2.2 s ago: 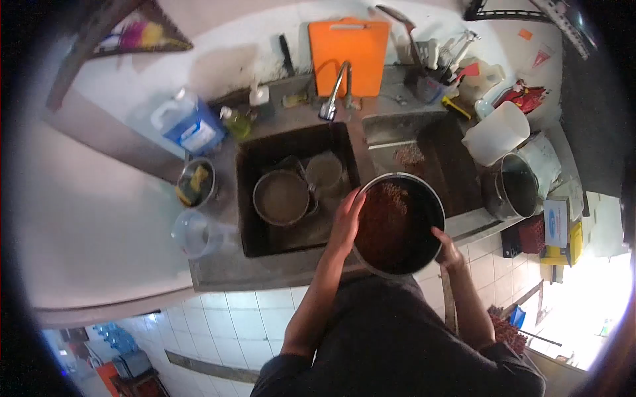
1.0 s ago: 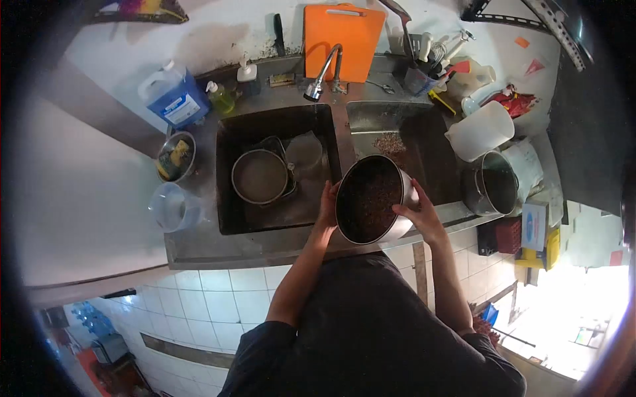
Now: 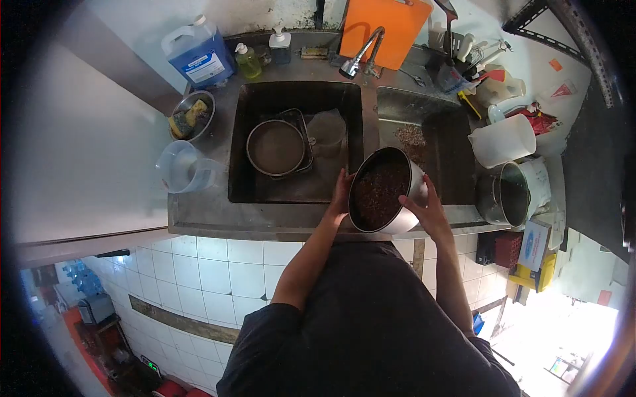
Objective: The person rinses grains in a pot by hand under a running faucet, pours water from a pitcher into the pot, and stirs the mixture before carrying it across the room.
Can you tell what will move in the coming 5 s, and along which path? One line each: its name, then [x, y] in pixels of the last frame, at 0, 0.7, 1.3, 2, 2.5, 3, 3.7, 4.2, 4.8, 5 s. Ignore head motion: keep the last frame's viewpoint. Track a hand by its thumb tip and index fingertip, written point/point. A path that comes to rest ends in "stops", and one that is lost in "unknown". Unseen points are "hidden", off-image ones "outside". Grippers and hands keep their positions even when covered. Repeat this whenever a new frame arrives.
round metal cooking pot with dark interior: [385, 192] [381, 190] [382, 190] [380, 190] [394, 195] [384, 188] [388, 157] [385, 173] [386, 169] [392, 159]
left hand: [343, 165]/[368, 169] [341, 167]/[363, 169] [344, 171]/[362, 175] [341, 172]/[359, 175] [340, 165]/[357, 163] [312, 158]/[313, 167] [313, 126]/[309, 146] [403, 171]/[399, 156] [359, 173]/[367, 146] [347, 172]/[351, 162]
right hand: [401, 197]/[426, 174] [393, 198]/[424, 172] [394, 196]/[425, 173] [391, 196]/[422, 172] [420, 209]/[422, 193] [405, 212]/[402, 202] [405, 185]/[406, 165] [399, 201]/[406, 180] [412, 185]/[421, 173] [318, 144]/[322, 130]

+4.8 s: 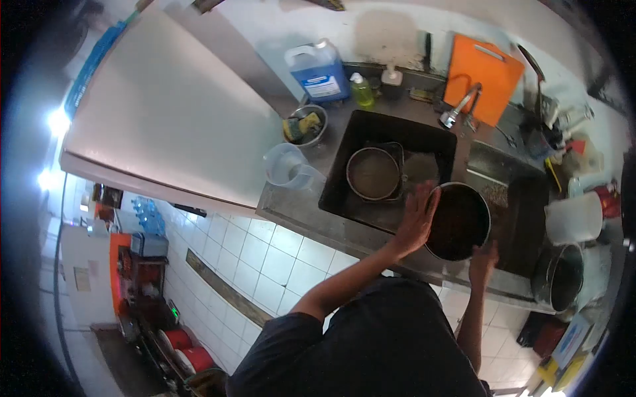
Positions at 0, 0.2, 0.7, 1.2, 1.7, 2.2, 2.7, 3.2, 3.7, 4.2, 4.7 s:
clear plastic measuring pitcher: [288, 166] [288, 166] [307, 162] [349, 146] [509, 229] [505, 239] [502, 224] [401, 149] [296, 157] [349, 179] [396, 203]
left hand: [432, 218]/[444, 197] [424, 214]/[430, 207] [418, 212]/[422, 203] [428, 225]/[429, 211] [429, 217]/[425, 203] [426, 218]/[424, 206] [425, 216]/[426, 203] [426, 222]/[426, 212] [426, 227]/[427, 206] [426, 227]/[426, 204] [425, 227]/[422, 203]
right hand: [476, 242]/[488, 233] [403, 184]/[410, 173] [313, 161]/[317, 150] [377, 155]/[374, 154] [535, 236]/[542, 217] [525, 239]/[531, 220] [489, 209]/[491, 198] [419, 142]/[423, 124] [309, 165]/[321, 156] [345, 184]/[359, 159] [363, 213]/[368, 207]

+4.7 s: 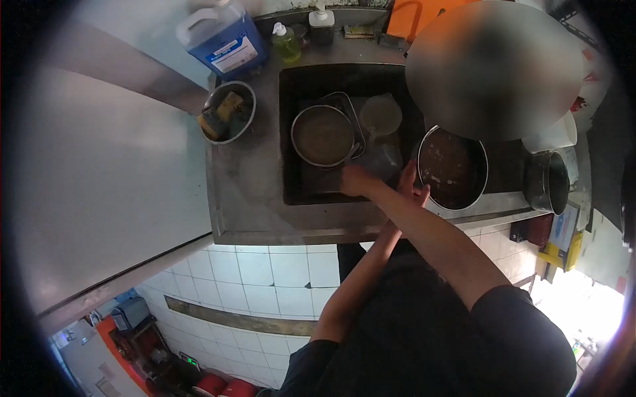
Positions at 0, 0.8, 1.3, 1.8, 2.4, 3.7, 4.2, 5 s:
round metal cooking pot with dark interior: [452, 168] [454, 166] [454, 169] [446, 165] [453, 165] [456, 167] [472, 171] [465, 169]
clear plastic measuring pitcher: [376, 164] [376, 151] [475, 103] [588, 120] [592, 131] stops
left hand: [429, 183]/[415, 157] [437, 206]/[430, 181] [429, 187]/[425, 178] [422, 184]/[417, 179] [429, 182]/[421, 170] [421, 186]/[419, 162] [446, 174]/[452, 154] [437, 161]/[461, 136]
right hand: [344, 190]/[344, 180] [359, 160]/[362, 155] [519, 122]/[506, 102] [596, 135]/[599, 137] [529, 145]/[528, 134] [454, 201]/[448, 198] [461, 200]/[456, 200] [458, 176]/[454, 172]

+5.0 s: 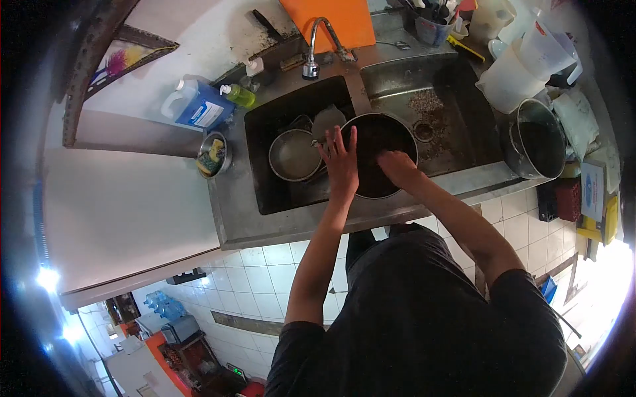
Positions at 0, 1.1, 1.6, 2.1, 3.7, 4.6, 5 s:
round metal cooking pot with dark interior: [378, 156] [374, 155] [360, 166] [240, 279] [144, 323] [123, 288] [118, 278]
left hand: [347, 156]/[355, 127] [339, 161]/[328, 142] [320, 170]/[310, 153] [212, 285]/[208, 286] [171, 362]/[171, 361] [110, 321]/[109, 323] [107, 310]/[104, 311]
right hand: [385, 164]/[383, 161] [411, 144]/[410, 125] [401, 164]/[389, 149] [270, 283]/[266, 256] [140, 318]/[143, 318] [121, 287]/[124, 285] [115, 278]/[118, 274]

